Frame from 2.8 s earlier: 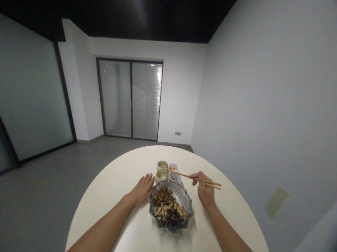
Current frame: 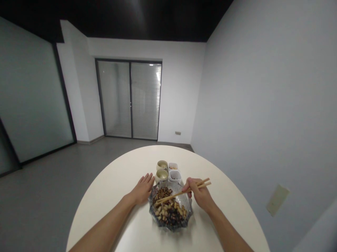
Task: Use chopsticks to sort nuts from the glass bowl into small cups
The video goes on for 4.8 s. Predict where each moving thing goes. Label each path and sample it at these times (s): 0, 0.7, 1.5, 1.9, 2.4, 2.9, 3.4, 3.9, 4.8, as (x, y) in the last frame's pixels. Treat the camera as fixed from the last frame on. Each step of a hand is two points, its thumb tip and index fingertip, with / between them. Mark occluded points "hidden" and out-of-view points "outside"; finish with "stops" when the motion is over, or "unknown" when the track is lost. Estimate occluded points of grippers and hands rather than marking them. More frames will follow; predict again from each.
pair of wooden chopsticks: (184, 192) (183, 193) (184, 189) (187, 186) (190, 183) (190, 182) (193, 181) (192, 175) (183, 172)
pale peanut: hidden hidden (159, 195) (162, 190) (165, 186) (165, 185) (166, 181) (168, 167) hidden
right hand: (188, 178)/(182, 192) (186, 179)/(181, 193) (188, 177)/(182, 190) (191, 176)/(184, 186) (194, 173)/(187, 182) (195, 172)/(188, 182) (198, 171)/(190, 180) (196, 168)/(188, 172) (185, 166)/(179, 170)

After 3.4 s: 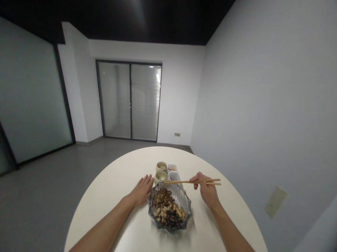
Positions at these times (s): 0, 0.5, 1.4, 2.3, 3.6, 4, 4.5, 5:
pair of wooden chopsticks: (193, 182) (192, 176) (183, 173) (186, 194) (183, 194) (182, 195) (184, 193) (187, 187)
pale peanut: (167, 182) (169, 168) hidden hidden hidden hidden hidden hidden
right hand: (198, 172)/(190, 181) (196, 169)/(188, 173) (186, 167)/(179, 172) (189, 179)/(184, 194) (188, 180)/(182, 194) (186, 181)/(181, 194) (187, 180)/(182, 193) (189, 178)/(182, 188)

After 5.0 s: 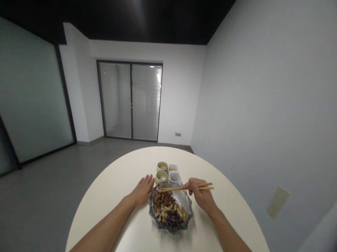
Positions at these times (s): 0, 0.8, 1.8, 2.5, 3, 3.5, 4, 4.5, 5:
pair of wooden chopsticks: (187, 188) (185, 189) (188, 186) (189, 186) (194, 180) (188, 175) (185, 174) (193, 183) (192, 189)
pale peanut: (161, 190) (160, 193) (163, 188) (163, 188) (167, 174) (168, 169) hidden hidden hidden
right hand: (189, 178)/(183, 189) (188, 179)/(183, 190) (191, 178)/(184, 187) (192, 177)/(186, 187) (199, 173)/(190, 178) (190, 168)/(183, 172) (187, 168)/(180, 172) (199, 173)/(191, 182) (192, 178)/(188, 189)

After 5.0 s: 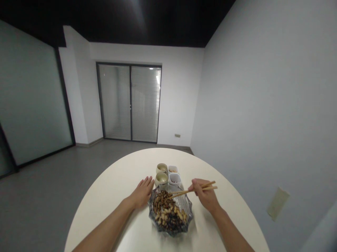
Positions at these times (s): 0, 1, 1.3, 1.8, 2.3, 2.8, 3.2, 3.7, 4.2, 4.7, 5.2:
pair of wooden chopsticks: (193, 190) (192, 190) (193, 188) (191, 191) (198, 185) (199, 183) (199, 184) (196, 188) (195, 191) (197, 190) (194, 191)
right hand: (192, 179)/(189, 191) (185, 185)/(188, 195) (187, 184)/(190, 195) (183, 188)/(186, 197) (191, 180)/(192, 191) (192, 178)/(194, 189) (191, 178)/(193, 188) (190, 181)/(189, 191) stops

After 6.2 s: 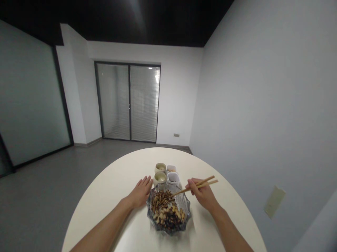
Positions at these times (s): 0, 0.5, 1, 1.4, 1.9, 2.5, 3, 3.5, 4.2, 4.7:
pair of wooden chopsticks: (194, 187) (192, 188) (192, 187) (193, 186) (191, 186) (194, 183) (201, 180) (198, 181) (195, 186) (193, 190)
small brown seed: hidden hidden hidden hidden hidden (169, 189) (174, 178) (174, 180) hidden hidden
right hand: (188, 180)/(186, 190) (186, 181)/(185, 192) (184, 182)/(186, 194) (187, 180)/(186, 190) (185, 181)/(187, 193) (189, 177)/(187, 185) (195, 173)/(191, 180) (193, 173)/(191, 184) (192, 178)/(188, 187) (187, 182)/(186, 193)

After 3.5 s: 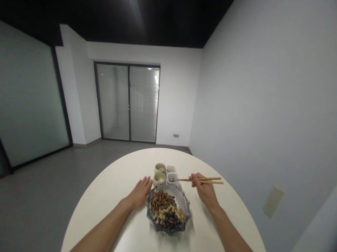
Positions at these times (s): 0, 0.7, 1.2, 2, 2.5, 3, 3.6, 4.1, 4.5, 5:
pair of wooden chopsticks: (197, 181) (194, 186) (192, 189) (192, 189) (193, 189) (191, 187) (191, 187) (191, 188) (190, 190) (194, 187)
right hand: (192, 173)/(190, 184) (191, 177)/(187, 187) (186, 182)/(185, 193) (185, 182)/(186, 192) (186, 183)/(187, 192) (186, 181)/(186, 191) (185, 181)/(186, 191) (185, 182)/(188, 193) (182, 186)/(187, 196) (187, 181)/(189, 193)

